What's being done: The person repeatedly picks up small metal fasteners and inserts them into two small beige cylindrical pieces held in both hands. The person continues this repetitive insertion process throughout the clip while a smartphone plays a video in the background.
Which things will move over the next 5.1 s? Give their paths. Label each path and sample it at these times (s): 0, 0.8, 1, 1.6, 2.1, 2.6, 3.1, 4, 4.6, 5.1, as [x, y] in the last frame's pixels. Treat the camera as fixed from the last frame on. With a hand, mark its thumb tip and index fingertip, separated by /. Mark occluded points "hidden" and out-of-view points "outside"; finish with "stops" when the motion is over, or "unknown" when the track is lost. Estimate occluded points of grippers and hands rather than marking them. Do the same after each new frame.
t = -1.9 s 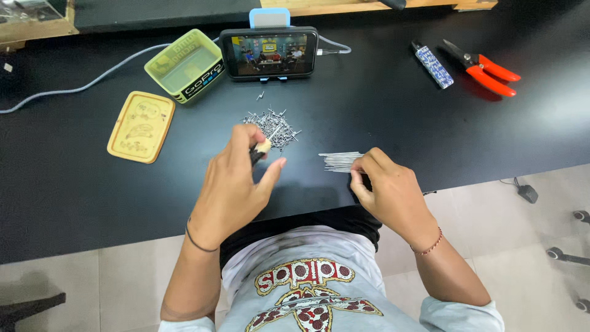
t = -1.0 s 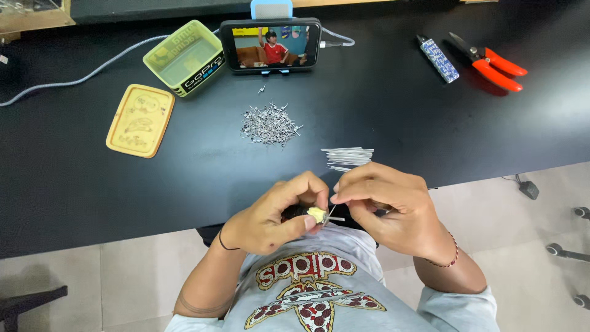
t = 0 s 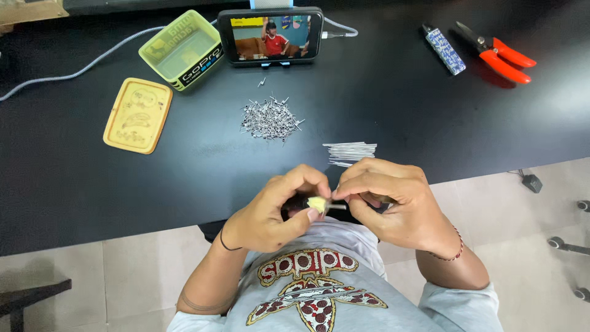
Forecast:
black-handled tool with beige tip and metal rod: [314, 204] [309, 181] [311, 182] [322, 187] [315, 181] [317, 179] [312, 176] [264, 134] [285, 185] [314, 214]
beige cylindrical twisting tool: [380, 200] [350, 173] [339, 176] [346, 182] [340, 176] [339, 173] [338, 169] [369, 175] [392, 180] [380, 208]
thin metal wire pin: [329, 203] [327, 184] [331, 188] [327, 182] [325, 177] [323, 173] [322, 170] hidden hidden hidden
thin metal wire pin: hidden hidden hidden hidden hidden hidden hidden [342, 161] [356, 167] [329, 210]
left hand: [319, 209]/[327, 196] [314, 188]/[322, 175] [321, 190]/[325, 179] [316, 190]/[337, 173] [317, 186]/[324, 173] [313, 185]/[330, 167] [314, 175]/[305, 179] [280, 151]/[259, 127] [296, 197]/[289, 174] [318, 218]/[323, 209]
right hand: [351, 192]/[338, 203] [353, 183]/[351, 162] [345, 186]/[342, 164] [352, 155]/[364, 197] [350, 157]/[349, 194] [344, 148]/[349, 190] [343, 151]/[344, 185] [360, 166]/[359, 166] [364, 176]/[358, 171] [347, 196]/[335, 204]

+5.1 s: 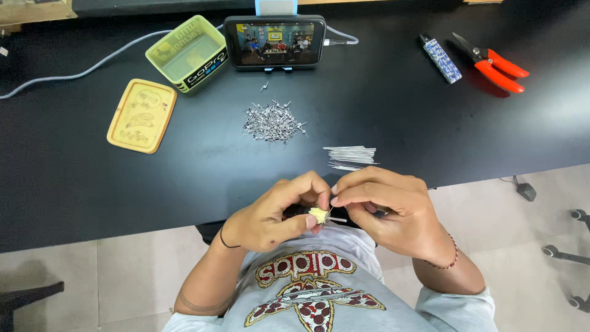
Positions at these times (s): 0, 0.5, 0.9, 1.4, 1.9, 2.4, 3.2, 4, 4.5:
black-handled tool with beige tip and metal rod: [315, 215] [310, 189] [306, 184] [310, 184] [317, 183] [315, 179] [314, 175] [280, 138] [281, 172]
beige cylindrical twisting tool: [380, 209] [376, 205] [353, 177] [335, 179] [341, 177] [337, 173] [338, 172] hidden hidden
thin metal wire pin: [330, 211] [323, 192] [325, 187] [324, 189] hidden hidden [325, 171] hidden hidden
left hand: [319, 219]/[324, 210] [320, 198]/[326, 182] [317, 192]/[320, 180] [322, 191]/[322, 178] [316, 187]/[329, 172] [313, 183]/[323, 173] [319, 177]/[314, 170] [280, 149]/[278, 133] [291, 180]/[278, 164]
right hand: [348, 198]/[335, 205] [338, 200]/[328, 201] [346, 189]/[355, 171] [339, 184]/[336, 173] [340, 185]/[347, 168] [337, 182]/[344, 167] [345, 153]/[346, 186] [361, 169]/[360, 170] [362, 169]/[362, 172]

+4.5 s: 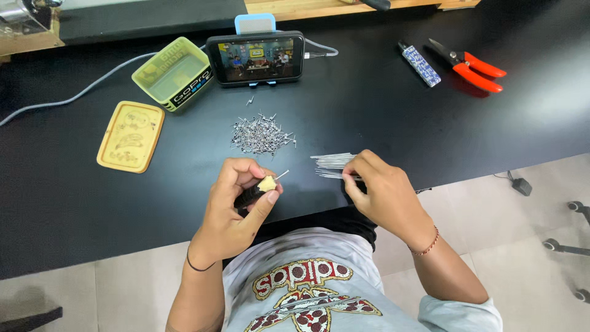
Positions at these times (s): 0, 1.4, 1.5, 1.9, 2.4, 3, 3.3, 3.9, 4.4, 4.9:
black-handled tool with beige tip and metal rod: [265, 185] [303, 220] [303, 220] [293, 198] [294, 195] [301, 197] [297, 192] [294, 186] [296, 186] [276, 167]
beige cylindrical twisting tool: hidden hidden hidden [358, 212] [330, 186] [324, 192] [319, 186] [318, 180] [319, 181] [346, 168]
thin metal wire pin: [332, 176] [316, 214] [315, 215] [306, 199] [310, 193] [308, 178] [305, 198] [305, 183] [306, 180] hidden
left hand: [274, 192]/[261, 178] [306, 224]/[313, 214] [306, 225]/[312, 215] [302, 202]/[309, 190] [303, 204]/[305, 189] [303, 206]/[304, 185] [295, 198]/[308, 182] [294, 194]/[298, 179] [298, 191]/[298, 180] [273, 176]/[272, 163]
right hand: [348, 176]/[348, 179] [332, 189]/[320, 205] [332, 190]/[319, 206] [327, 209]/[311, 208] [336, 200]/[335, 179] [326, 182]/[337, 195] [321, 194]/[321, 181] [325, 178]/[323, 177] [324, 168]/[330, 193] [346, 176]/[330, 162]

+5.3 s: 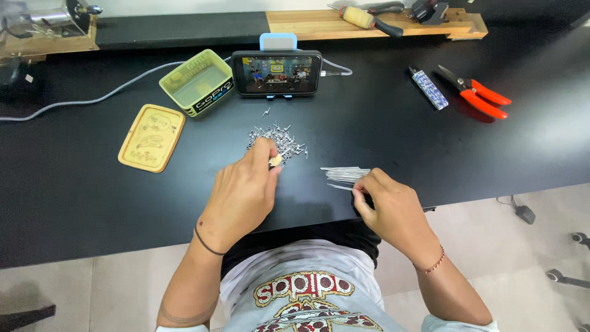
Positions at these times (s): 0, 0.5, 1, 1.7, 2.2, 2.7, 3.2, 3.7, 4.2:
black-handled tool with beige tip and metal rod: [274, 161] [276, 183] [316, 231] [307, 201] [309, 198] [314, 200] [314, 197] [313, 194] [315, 192]
beige cylindrical twisting tool: hidden hidden hidden [367, 221] [344, 191] [337, 196] [337, 193] [335, 190] [336, 187]
thin metal wire pin: [341, 187] [346, 184] [331, 225] [319, 205] [325, 201] [323, 215] [324, 209] [324, 200] [324, 191]
left hand: [274, 169]/[272, 156] [282, 188]/[272, 179] [319, 235]/[322, 224] [315, 207]/[321, 196] [319, 206]/[320, 194] [321, 207]/[321, 194] [317, 204]/[327, 184] [316, 200]/[321, 185] [317, 192]/[318, 185]
right hand: [358, 191]/[359, 194] [359, 185]/[357, 187] [346, 210]/[332, 216] [333, 219]/[325, 212] [340, 202]/[342, 183] [340, 200]/[340, 186] [341, 198]/[340, 188] [339, 192]/[339, 185] [344, 184]/[341, 184]

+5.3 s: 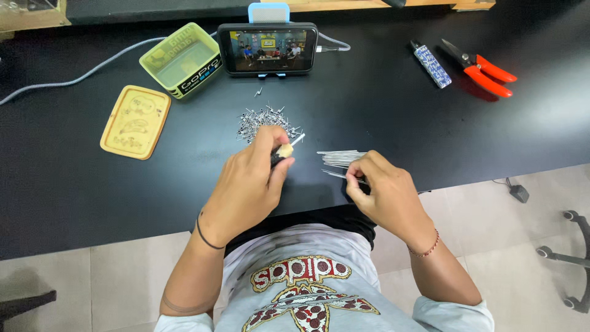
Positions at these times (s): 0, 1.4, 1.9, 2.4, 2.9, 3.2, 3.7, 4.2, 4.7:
black-handled tool with beige tip and metal rod: [283, 151] [308, 201] [303, 191] [306, 189] [308, 189] [315, 192] [313, 188] [308, 182] [294, 171]
beige cylindrical twisting tool: hidden [366, 213] [344, 182] [330, 186] [332, 185] [335, 185] [333, 182] [332, 179] [352, 164]
thin metal wire pin: [336, 174] [322, 203] [320, 194] [323, 204] [317, 196] [317, 191] [317, 184] [318, 177] [306, 166]
left hand: [292, 161]/[286, 142] [318, 208]/[325, 193] [313, 199]/[316, 186] [315, 197]/[318, 186] [306, 194]/[319, 180] [309, 194]/[329, 180] [307, 191]/[327, 177] [309, 183]/[305, 182] [302, 186]/[292, 163]
right hand: [351, 178]/[353, 178] [336, 205]/[329, 210] [342, 194]/[348, 176] [332, 193]/[332, 180] [337, 193]/[336, 180] [340, 160]/[344, 196] [342, 160]/[329, 181] [338, 165]/[334, 181] [355, 164]/[344, 157]

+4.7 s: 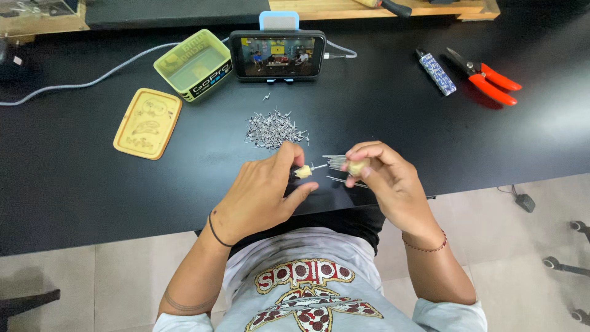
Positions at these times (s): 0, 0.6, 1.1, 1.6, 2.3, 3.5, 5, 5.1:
black-handled tool with beige tip and metal rod: [301, 172] [299, 171] [266, 144] [273, 172] [276, 182] [274, 193] [300, 196] [302, 196]
beige cylindrical twisting tool: [358, 166] [348, 167] hidden hidden hidden [387, 189] [356, 187] [353, 187]
thin metal wire pin: [338, 179] [338, 179] [342, 178] [342, 177] [341, 177] [345, 179] [316, 198] [318, 198]
left hand: [309, 187]/[299, 165] [304, 179]/[314, 162] [266, 152]/[262, 105] [284, 184]/[277, 152] [287, 193]/[283, 165] [278, 201]/[284, 178] [311, 204]/[315, 191] [313, 204]/[316, 192]
right hand: [361, 166]/[350, 159] [354, 173]/[353, 165] [353, 187]/[348, 181] [358, 180]/[358, 180] [356, 181]/[358, 186] [361, 178]/[361, 178] [345, 197]/[349, 184] [339, 199]/[352, 185]

